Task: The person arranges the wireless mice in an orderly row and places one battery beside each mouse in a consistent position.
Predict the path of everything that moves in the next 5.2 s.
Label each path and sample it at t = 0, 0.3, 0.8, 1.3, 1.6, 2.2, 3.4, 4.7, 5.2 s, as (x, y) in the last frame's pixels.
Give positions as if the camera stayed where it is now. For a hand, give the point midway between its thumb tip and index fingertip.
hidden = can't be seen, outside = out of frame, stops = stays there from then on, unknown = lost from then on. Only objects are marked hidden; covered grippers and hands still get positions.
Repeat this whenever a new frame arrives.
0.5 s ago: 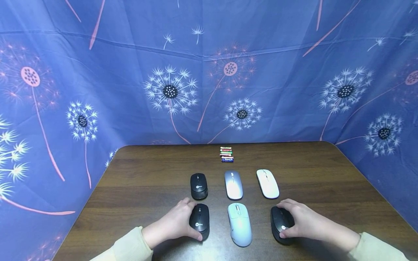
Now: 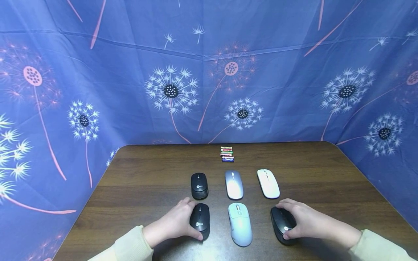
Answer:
blue battery: (228, 161) (228, 161) (228, 161) (228, 161) (228, 161) (228, 161) (225, 160) (224, 155) (220, 156)
right hand: (284, 224) (285, 224) (280, 212) (263, 180) (252, 168) (237, 157) (230, 161) (228, 157) (224, 160)

